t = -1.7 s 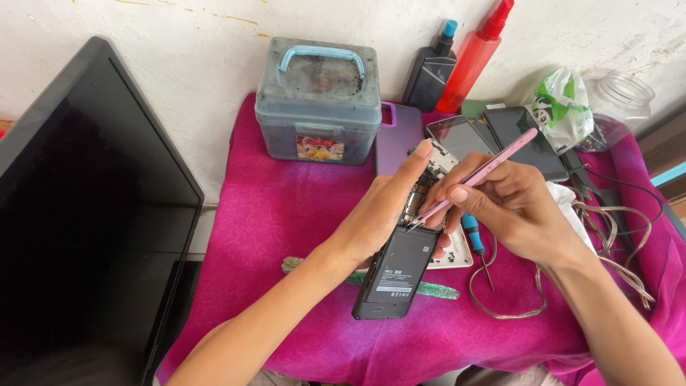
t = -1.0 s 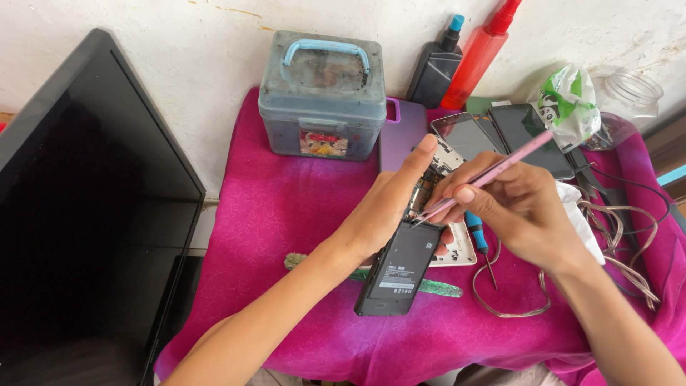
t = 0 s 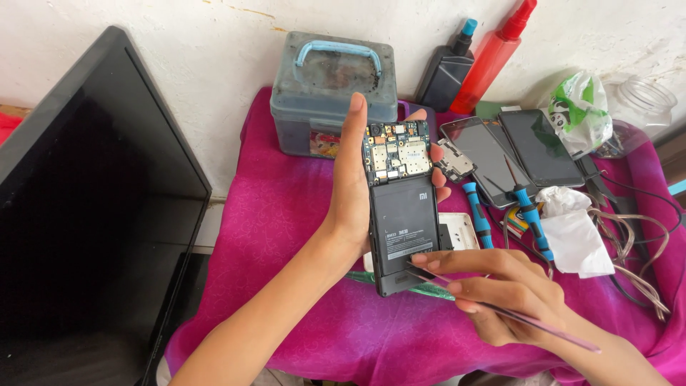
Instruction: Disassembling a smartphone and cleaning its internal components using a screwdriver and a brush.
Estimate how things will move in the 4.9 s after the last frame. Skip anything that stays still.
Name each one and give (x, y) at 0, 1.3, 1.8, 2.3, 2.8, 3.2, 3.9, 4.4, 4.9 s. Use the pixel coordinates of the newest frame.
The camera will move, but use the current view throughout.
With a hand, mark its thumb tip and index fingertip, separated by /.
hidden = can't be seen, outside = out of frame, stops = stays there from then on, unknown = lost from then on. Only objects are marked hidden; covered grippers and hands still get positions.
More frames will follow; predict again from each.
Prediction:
opened black smartphone with exposed battery and circuit board: (403, 206) (424, 236) (421, 238) (415, 244) (415, 255) (413, 255) (407, 209) (408, 215) (411, 222)
pink tweezers: (501, 308) (509, 220) (510, 223) (494, 193) (480, 179) (476, 179) (504, 311) (479, 338) (485, 340)
left hand: (352, 99)/(426, 114) (436, 138)/(475, 165) (437, 137)/(475, 167) (426, 139)/(427, 143) (453, 143)/(469, 228) (452, 145)/(464, 228) (356, 108)/(419, 121) (364, 107)/(422, 129) (372, 111)/(430, 136)
right hand: (467, 297)/(454, 289) (495, 223)/(487, 211) (492, 226)/(484, 219) (464, 204)/(445, 199) (464, 183)/(448, 198) (463, 180)/(449, 197) (482, 317)/(463, 302) (471, 339)/(448, 325) (479, 341)/(452, 332)

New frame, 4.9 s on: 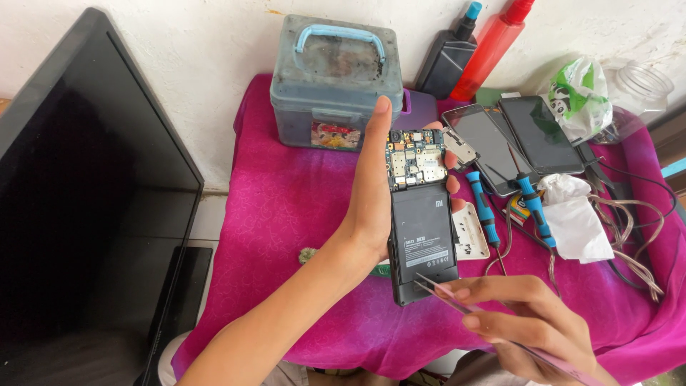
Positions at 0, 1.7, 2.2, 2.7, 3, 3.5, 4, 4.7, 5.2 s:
opened black smartphone with exposed battery and circuit board: (420, 214) (423, 213) (444, 217) (430, 223) (420, 224) (426, 225) (432, 222) (423, 219) (425, 217)
pink tweezers: (501, 332) hidden hidden hidden (515, 349) (528, 350) (563, 350) (568, 317) (556, 340)
left hand: (381, 101)/(439, 126) (378, 97)/(462, 124) (403, 103)/(491, 136) (392, 113)/(461, 146) (375, 123)/(435, 152) (368, 133)/(435, 161) (388, 133)/(433, 171) (375, 142)/(429, 173) (378, 142)/(429, 172)

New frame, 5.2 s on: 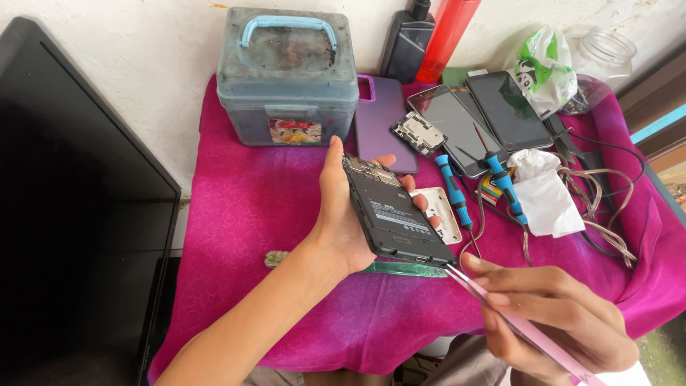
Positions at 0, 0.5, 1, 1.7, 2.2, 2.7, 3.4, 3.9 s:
opened black smartphone with exposed battery and circuit board: (392, 210) (390, 208) (385, 199) (384, 198) (375, 200) (385, 196) (392, 206) (391, 203)
pink tweezers: (522, 327) (519, 321) (478, 315) (483, 319) (493, 314) (477, 311) (513, 320) (480, 308)
left hand: (337, 137)/(392, 163) (332, 136)/(386, 155) (324, 125)/(366, 124) (321, 123)/(356, 112) (318, 122)/(359, 120) (328, 130)/(355, 139) (336, 134)/(374, 146) (337, 130)/(366, 138)
right hand: (479, 306)/(492, 299) (483, 308)/(494, 290) (457, 291)/(462, 279) (459, 281)/(470, 271) (464, 298)/(472, 284) (461, 271)/(465, 269) (478, 292)/(478, 284) (464, 292)/(464, 287)

